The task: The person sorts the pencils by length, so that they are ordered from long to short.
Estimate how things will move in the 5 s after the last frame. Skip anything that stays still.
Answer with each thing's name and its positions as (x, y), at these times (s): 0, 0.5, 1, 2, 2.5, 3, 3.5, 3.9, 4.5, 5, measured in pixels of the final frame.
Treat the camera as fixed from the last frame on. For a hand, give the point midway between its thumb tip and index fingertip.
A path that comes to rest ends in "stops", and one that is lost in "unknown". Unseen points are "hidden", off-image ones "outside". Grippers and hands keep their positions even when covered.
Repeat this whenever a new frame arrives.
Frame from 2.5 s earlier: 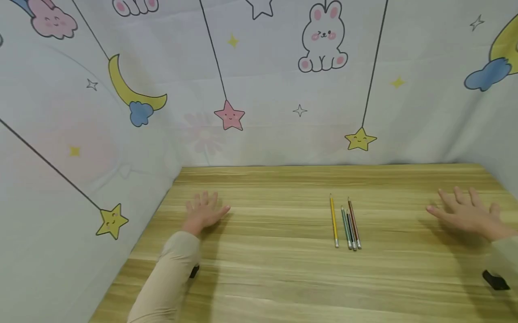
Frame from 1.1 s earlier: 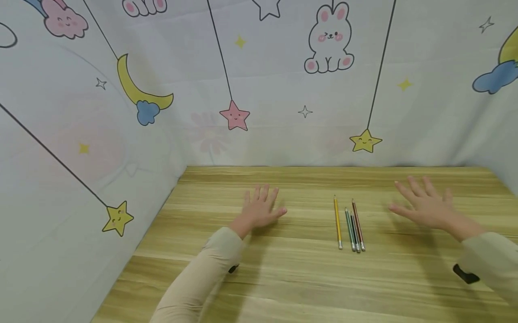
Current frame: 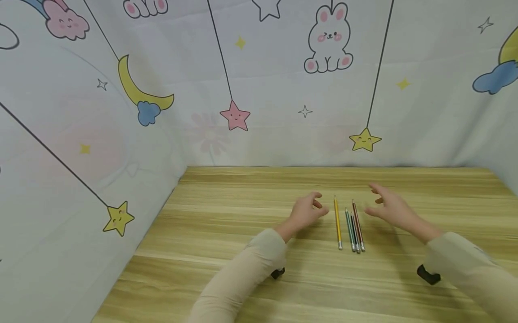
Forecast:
yellow pencil: (338, 223) (338, 223) (338, 223) (335, 221) (331, 217) (309, 208) (274, 197) (253, 199) (246, 210) (244, 212)
red striped pencil: (358, 224) (358, 224) (358, 224) (358, 224) (362, 220) (358, 211) (352, 199) (343, 194) (329, 198) (315, 203)
left hand: (319, 201) (327, 208) (331, 212) (331, 216) (326, 208) (305, 200) (271, 190) (250, 193) (244, 202) (244, 205)
right hand: (359, 195) (352, 204) (349, 213) (349, 216) (350, 210) (347, 201) (343, 188) (334, 185) (321, 187) (306, 193)

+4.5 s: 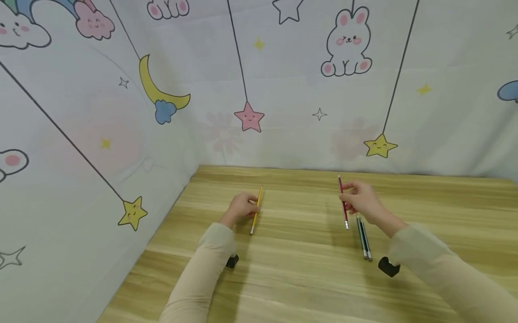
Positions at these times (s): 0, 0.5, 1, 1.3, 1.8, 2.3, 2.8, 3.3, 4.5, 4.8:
red striped pencil: (343, 202) (327, 207) (312, 210) (300, 211) (284, 212) (277, 212) (273, 215) (270, 217) (265, 219) (265, 219)
right hand: (334, 191) (319, 196) (304, 199) (294, 201) (278, 203) (270, 203) (267, 207) (264, 210) stops

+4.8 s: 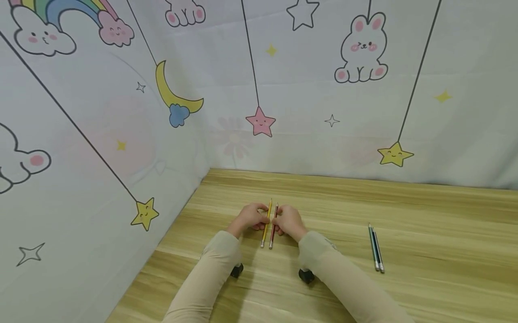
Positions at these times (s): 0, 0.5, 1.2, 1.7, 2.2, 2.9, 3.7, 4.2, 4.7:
teal striped pencil: (373, 247) (373, 247) (373, 247) (373, 247) (373, 247) (373, 247) (386, 254) stops
dark navy pencil: (378, 250) (378, 250) (378, 250) (378, 250) (378, 250) (378, 250) (387, 255) (391, 255) (393, 256)
left hand: (265, 214) (263, 213) (280, 207) (304, 211) (334, 220) (362, 232) (367, 241) stops
right hand: (270, 217) (274, 216) (300, 211) (330, 207) (357, 214) (370, 230) (369, 235) stops

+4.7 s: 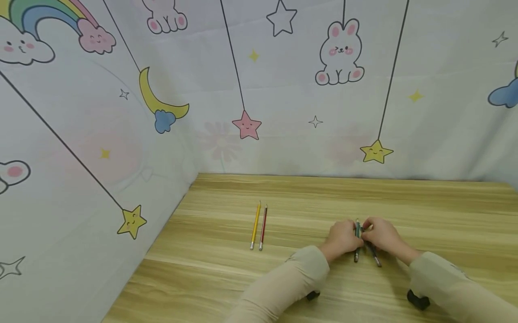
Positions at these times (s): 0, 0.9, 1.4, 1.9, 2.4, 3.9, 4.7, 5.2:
teal striped pencil: (357, 240) (348, 226) (331, 220) (310, 218) (288, 222) (271, 230) stops
dark navy pencil: (372, 246) (359, 227) (344, 221) (330, 218) (318, 217) (311, 223) (292, 225) (284, 231)
left hand: (353, 238) (342, 222) (328, 216) (306, 214) (285, 217) (269, 226) stops
right hand: (357, 231) (350, 212) (336, 206) (322, 205) (311, 204) (302, 210) (282, 212) (275, 219)

